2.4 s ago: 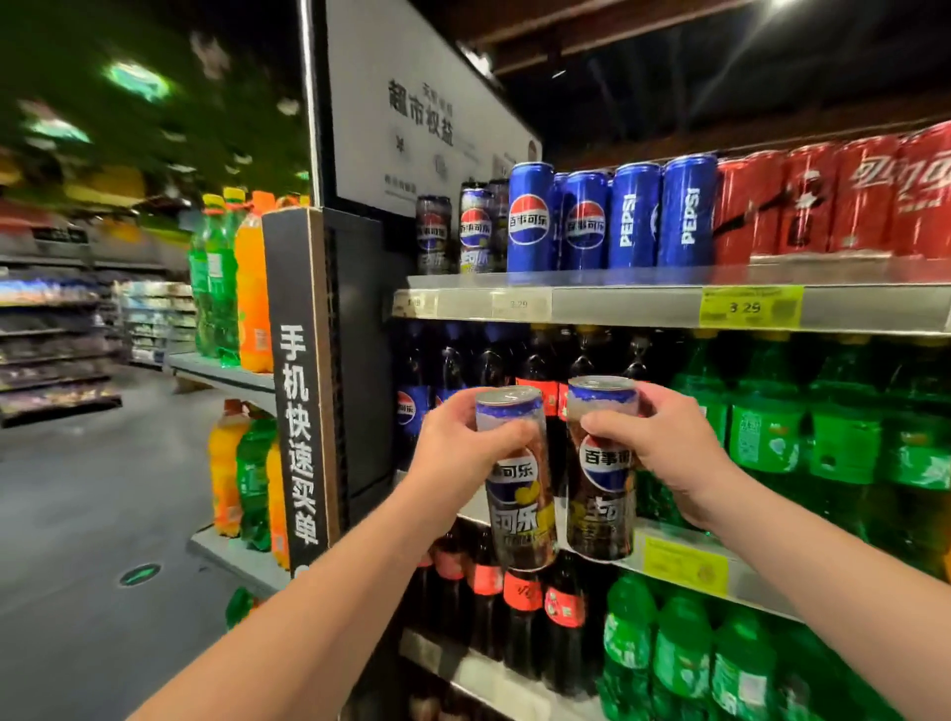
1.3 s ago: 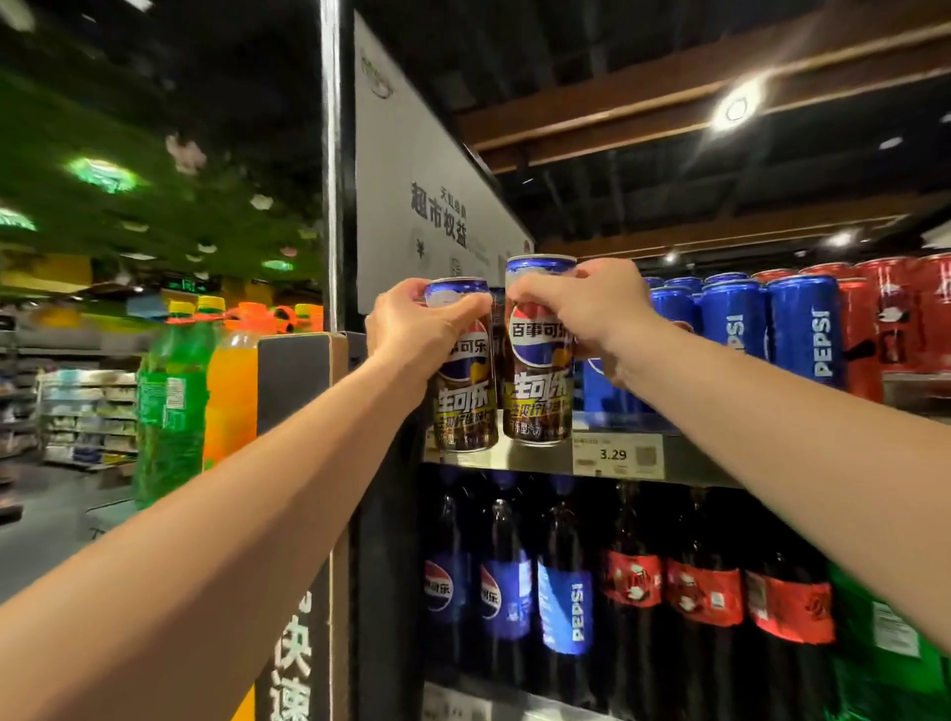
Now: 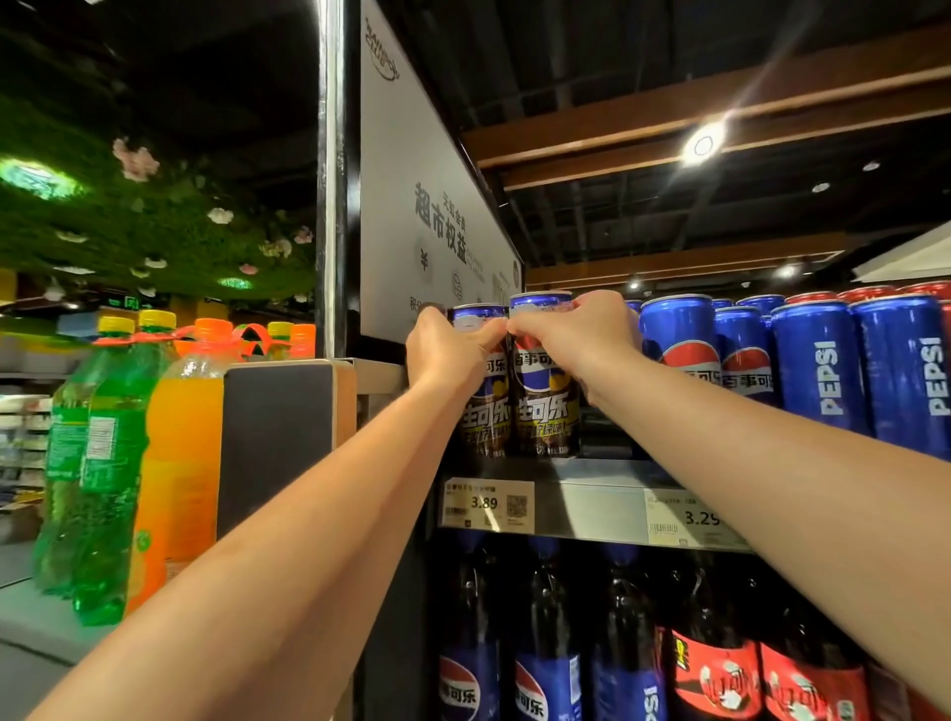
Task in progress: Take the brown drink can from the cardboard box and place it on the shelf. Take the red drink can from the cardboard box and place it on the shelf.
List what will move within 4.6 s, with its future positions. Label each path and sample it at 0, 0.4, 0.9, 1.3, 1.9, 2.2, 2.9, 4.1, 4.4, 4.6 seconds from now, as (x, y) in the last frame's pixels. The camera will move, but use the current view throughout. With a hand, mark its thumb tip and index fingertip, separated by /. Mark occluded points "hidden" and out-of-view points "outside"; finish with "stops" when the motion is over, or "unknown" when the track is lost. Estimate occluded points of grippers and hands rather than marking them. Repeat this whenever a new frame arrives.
left hand: (501, 313)/(447, 312) (499, 321)/(477, 335) (517, 401)/(474, 372) (501, 403)/(472, 383) (561, 494)/(528, 455) (690, 671)/(629, 581) outside unknown
right hand: (509, 309)/(550, 314) (514, 324)/(554, 334) (523, 409)/(567, 386) (517, 415)/(562, 392) (586, 502)/(594, 481) (815, 701)/(833, 692) outside unknown

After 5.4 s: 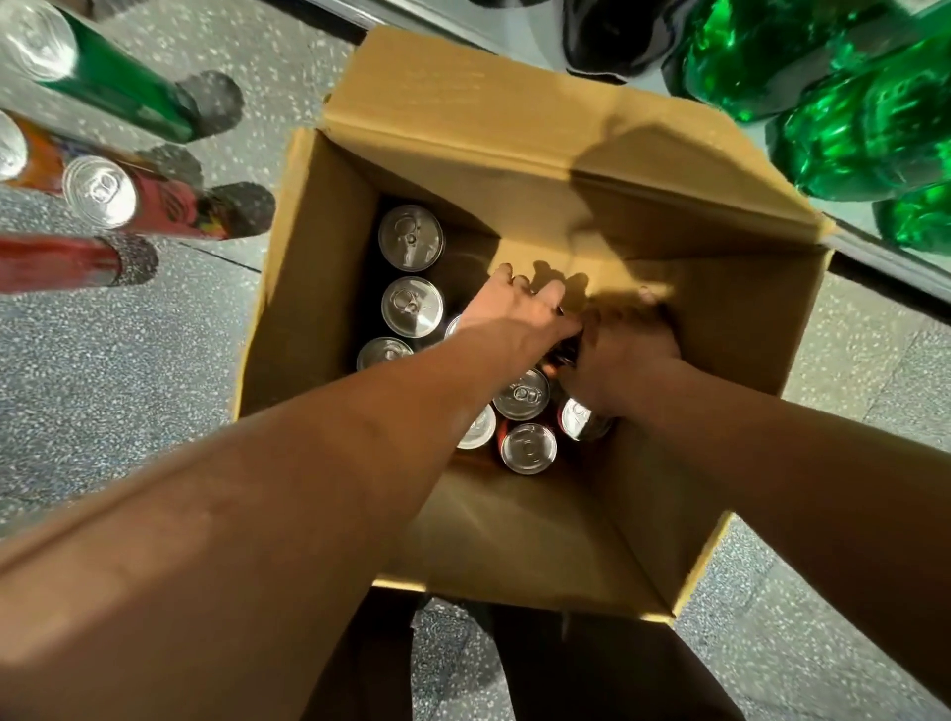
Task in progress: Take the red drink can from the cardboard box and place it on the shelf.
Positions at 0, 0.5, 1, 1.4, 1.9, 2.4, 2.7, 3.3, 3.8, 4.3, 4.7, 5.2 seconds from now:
red Coca-Cola can: (572, 352) (574, 343) (737, 348) hidden hidden hidden hidden hidden hidden hidden hidden hidden
left hand: (522, 328)/(580, 310) (522, 302)/(571, 278) (477, 362)/(558, 132) unknown
right hand: (553, 355)/(587, 309) (569, 351)/(602, 303) (712, 442)/(805, 249) unknown

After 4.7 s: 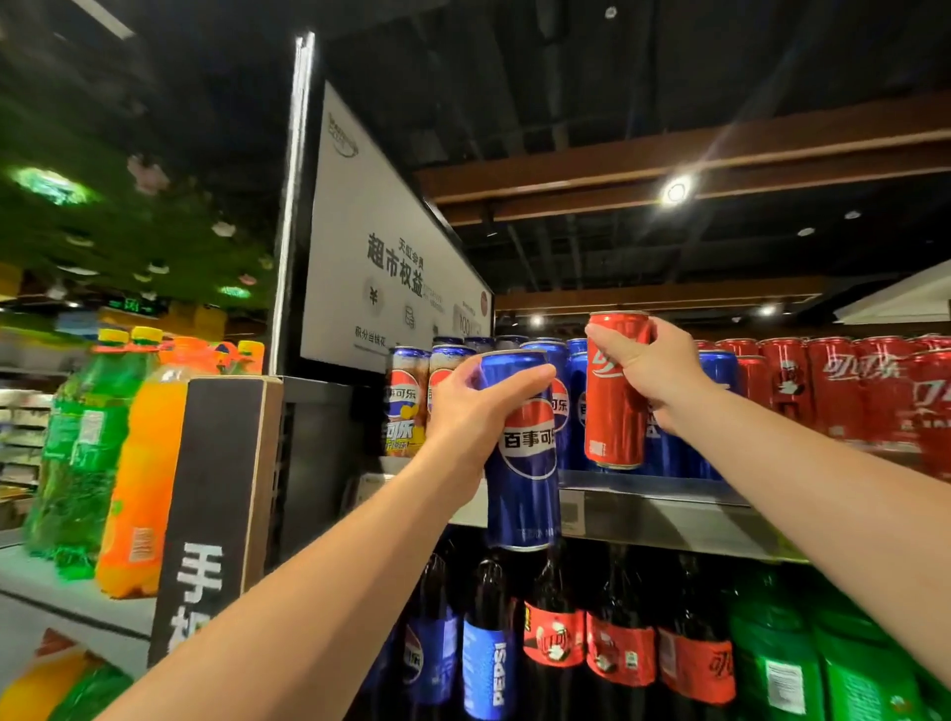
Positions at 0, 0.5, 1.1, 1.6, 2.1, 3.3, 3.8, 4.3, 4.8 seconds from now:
blue Pepsi can: (520, 450) (541, 455) (624, 455) (759, 445) (759, 375) (678, 417) stops
red Coca-Cola can: (617, 389) (604, 414) (601, 406) (601, 406) (601, 406) (601, 406) (601, 415) (603, 395) (618, 345)
left hand: (553, 371)/(528, 363) (567, 379)/(548, 370) (652, 376)/(639, 379) (764, 333)/(764, 361) (631, 342)/(678, 369) (557, 341)/(578, 375) (523, 344)/(534, 372) (534, 343)/(541, 344) (652, 333)/(603, 318)
right hand: (587, 323)/(615, 325) (567, 353)/(602, 355) (656, 416)/(638, 434) (754, 472)/(735, 441) (743, 392)/(750, 375) (644, 321)/(671, 324) (562, 361)/(599, 353) (558, 351)/(598, 340) (576, 285)/(621, 273)

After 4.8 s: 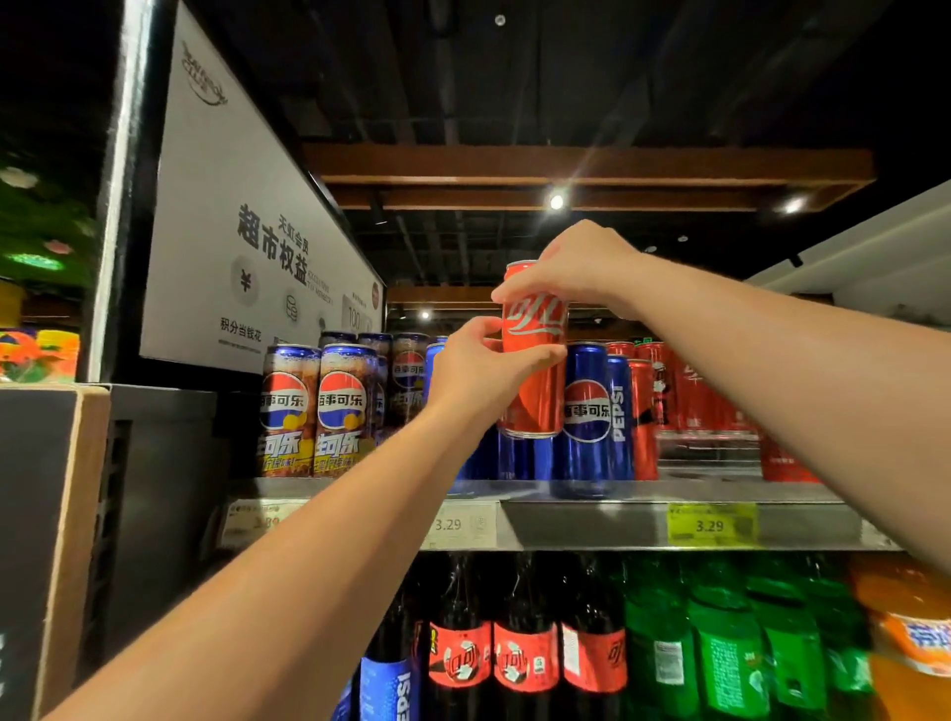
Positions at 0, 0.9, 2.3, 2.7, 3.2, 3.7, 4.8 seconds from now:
red Coca-Cola can: (533, 349) (940, 404) (929, 397) (895, 413) (880, 413) (898, 411) (882, 410)
left hand: (567, 339)/(515, 321) outside/(907, 362) (848, 352)/(838, 397) (816, 369)/(838, 414) (817, 377)/(801, 428) (827, 369)/(818, 413) (541, 380)/(568, 428)
right hand: (490, 285)/(530, 275) outside/(950, 405) (931, 432)/(941, 421) (908, 452)/(909, 435) (891, 453)/(910, 440) (915, 449)/outside (580, 441)/(595, 435)

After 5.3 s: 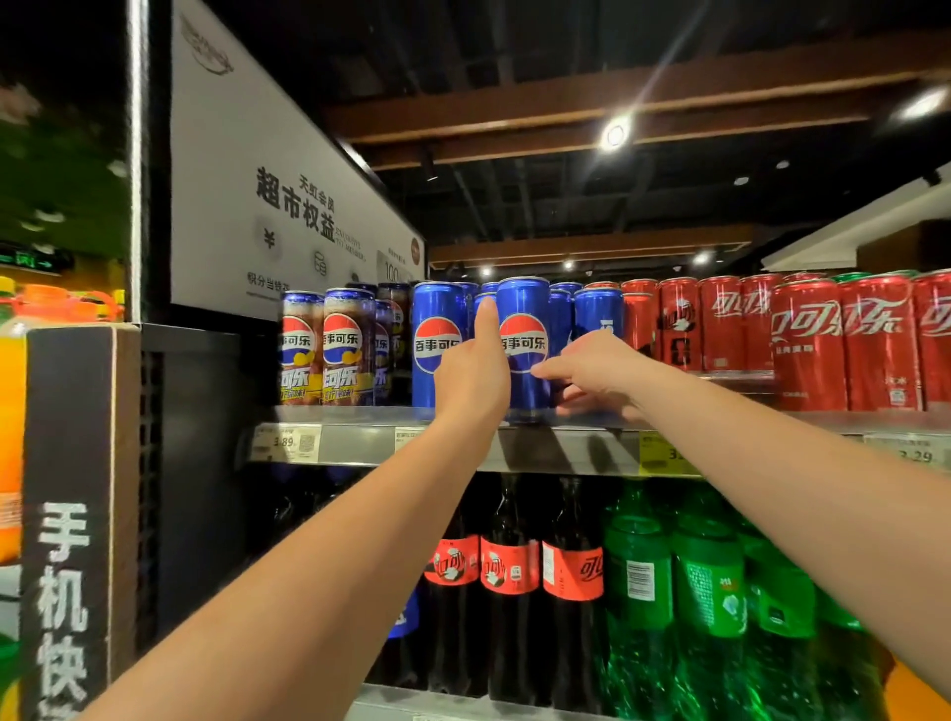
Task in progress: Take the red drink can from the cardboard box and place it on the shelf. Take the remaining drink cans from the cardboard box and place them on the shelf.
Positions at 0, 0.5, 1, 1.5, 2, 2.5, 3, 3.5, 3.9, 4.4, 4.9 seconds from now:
blue Pepsi can: (525, 345) (503, 344) (568, 358) hidden hidden hidden hidden hidden hidden hidden hidden
left hand: (491, 290)/(515, 347) (492, 340)/(499, 385) (600, 595)/(558, 573) outside outside outside unknown
right hand: (526, 375)/(539, 371) (518, 380)/(540, 397) (649, 585)/(640, 562) outside outside unknown

